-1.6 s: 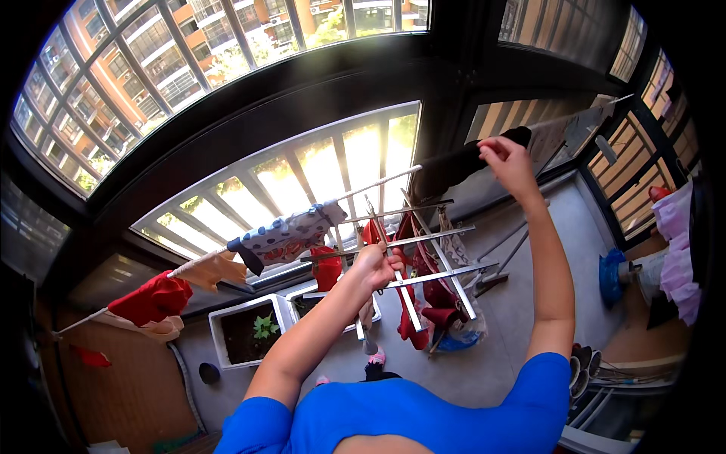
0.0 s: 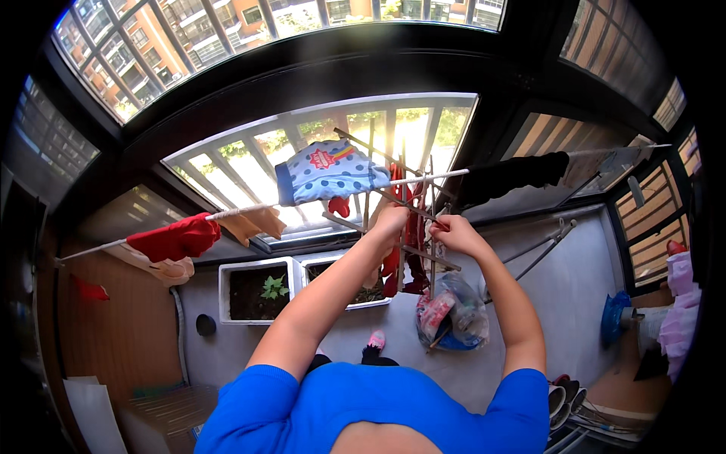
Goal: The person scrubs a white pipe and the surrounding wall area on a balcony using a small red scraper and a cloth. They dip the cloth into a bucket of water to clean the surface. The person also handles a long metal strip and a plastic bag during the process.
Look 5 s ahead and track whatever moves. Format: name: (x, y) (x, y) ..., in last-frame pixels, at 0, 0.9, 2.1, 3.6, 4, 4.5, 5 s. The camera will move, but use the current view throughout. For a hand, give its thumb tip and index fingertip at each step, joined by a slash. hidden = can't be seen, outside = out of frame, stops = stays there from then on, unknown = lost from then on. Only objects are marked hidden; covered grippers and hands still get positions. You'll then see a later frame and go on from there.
small red-handled scraper: (439, 226) (240, 368) (177, 335) (196, 327) (192, 330) (194, 331) (179, 323)
metal clip hanger with clothes: (395, 221) (268, 291) hidden hidden hidden hidden hidden
left hand: (410, 212)/(414, 207) (250, 410)/(247, 402) (220, 372)/(222, 371) (208, 339)/(201, 354) (209, 339)/(201, 355) (210, 339)/(202, 355) (188, 343)/(183, 343)
right hand: (432, 231)/(436, 233) (244, 373)/(245, 369) (179, 336)/(178, 334) (197, 328)/(195, 324) (196, 332)/(197, 331) (196, 332)/(195, 329) (182, 322)/(180, 322)

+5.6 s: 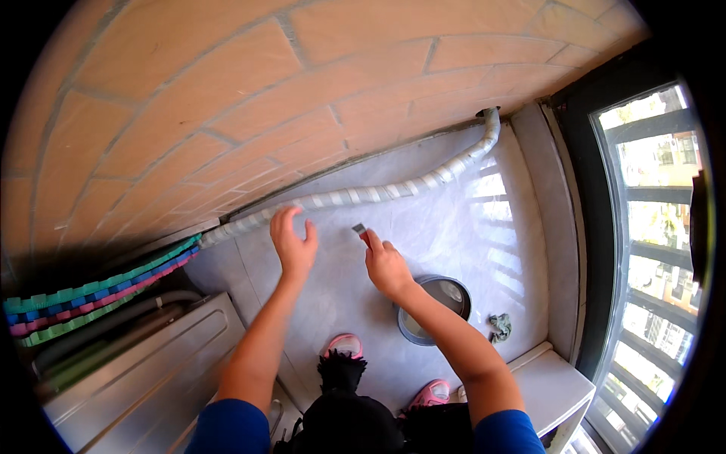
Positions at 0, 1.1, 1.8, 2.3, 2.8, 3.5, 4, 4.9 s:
small red-handled scraper: (363, 235) (322, 191) (314, 198) (320, 198) (340, 187) (369, 225) (348, 168) (369, 227)
left hand: (314, 219)/(297, 206) (289, 198)/(301, 201) (287, 198)/(300, 201) (288, 198)/(301, 200) (290, 196)/(303, 198) (360, 267)/(315, 216) stops
right hand: (368, 250)/(369, 234) (329, 219)/(331, 209) (322, 226)/(325, 224) (328, 223)/(330, 219) (343, 215)/(348, 200) (374, 241)/(377, 223) (347, 172)/(343, 170) (375, 234)/(375, 222)

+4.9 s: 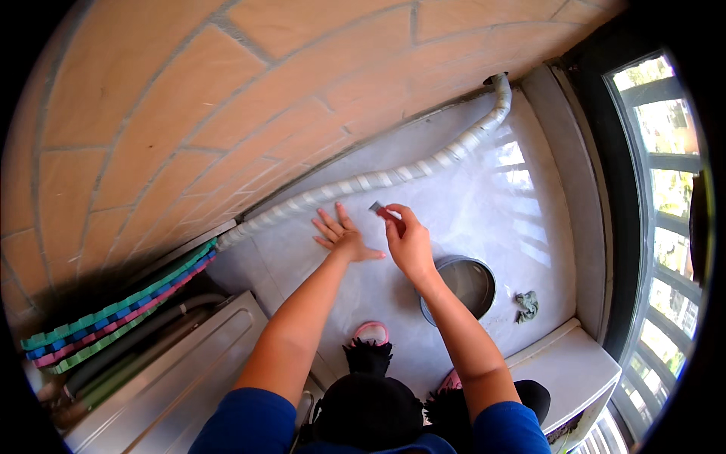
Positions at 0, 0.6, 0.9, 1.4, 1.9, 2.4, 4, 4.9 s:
small red-handled scraper: (385, 213) (409, 210) (418, 172) (409, 142) (429, 118) (407, 146) (383, 143) (390, 151)
left hand: (383, 254)/(332, 205) (381, 255)/(331, 207) (388, 218)/(379, 190) (387, 207)/(374, 172) (404, 272)/(354, 223) (410, 272)/(358, 222) unknown
right hand: (391, 220)/(391, 207) (419, 224)/(417, 202) (437, 174)/(425, 169) (419, 143)/(420, 143) (437, 121)/(430, 114) (415, 145)/(419, 145) (392, 150)/(396, 146) (391, 152)/(393, 153)

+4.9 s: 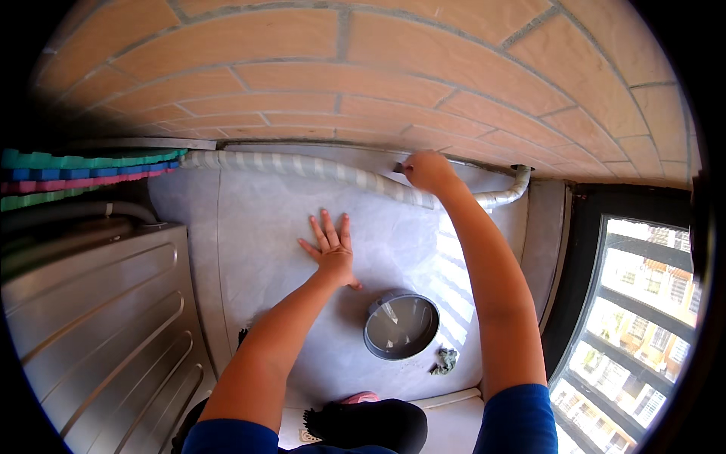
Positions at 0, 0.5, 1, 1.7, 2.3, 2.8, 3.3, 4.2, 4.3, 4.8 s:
small red-handled scraper: (402, 169) (383, 162) (377, 162) (388, 163) (379, 161) (346, 155) (349, 161) (424, 169) (411, 164) (416, 166)
right hand: (403, 170)/(402, 172) (383, 166)/(378, 164) (380, 164)/(374, 158) (396, 171)/(388, 163) (384, 163)/(379, 160) (358, 160)/(353, 158) (353, 165)/(346, 161) (431, 174)/(425, 169) (420, 169)/(413, 165) (422, 170)/(416, 166)

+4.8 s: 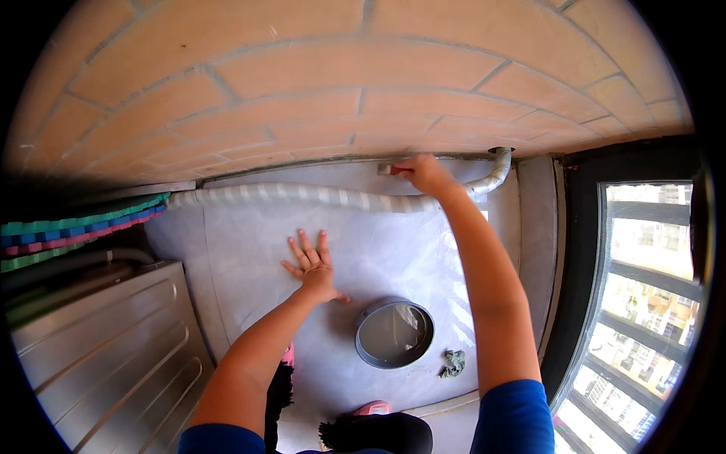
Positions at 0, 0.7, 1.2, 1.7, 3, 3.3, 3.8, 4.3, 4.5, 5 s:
small red-handled scraper: (392, 170) (398, 172) (373, 168) (414, 165) (426, 170) (424, 169) (423, 169) (413, 170) (418, 170) (407, 170)
right hand: (399, 173)/(393, 170) (402, 173)/(396, 170) (381, 170)/(376, 169) (417, 169)/(413, 163) (434, 177)/(429, 171) (433, 174)/(429, 169) (430, 175)/(427, 169) (419, 175)/(416, 169) (425, 176)/(422, 172) (415, 175)/(411, 170)

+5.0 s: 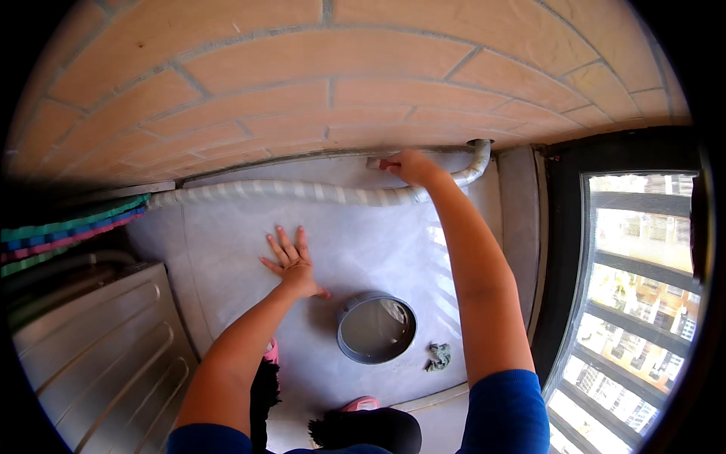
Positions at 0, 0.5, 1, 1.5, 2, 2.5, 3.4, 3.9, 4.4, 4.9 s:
small red-handled scraper: (382, 163) (404, 162) (424, 161) (416, 162) (384, 163) (378, 163) (393, 164) (442, 243) (425, 193) (415, 171)
right hand: (390, 168)/(387, 164) (410, 167)/(406, 160) (427, 165)/(422, 161) (422, 165)/(418, 161) (390, 167)/(387, 162) (383, 167)/(381, 162) (398, 170)/(399, 165) (440, 253)/(449, 235) (424, 199)/(427, 199) (415, 193)/(419, 194)

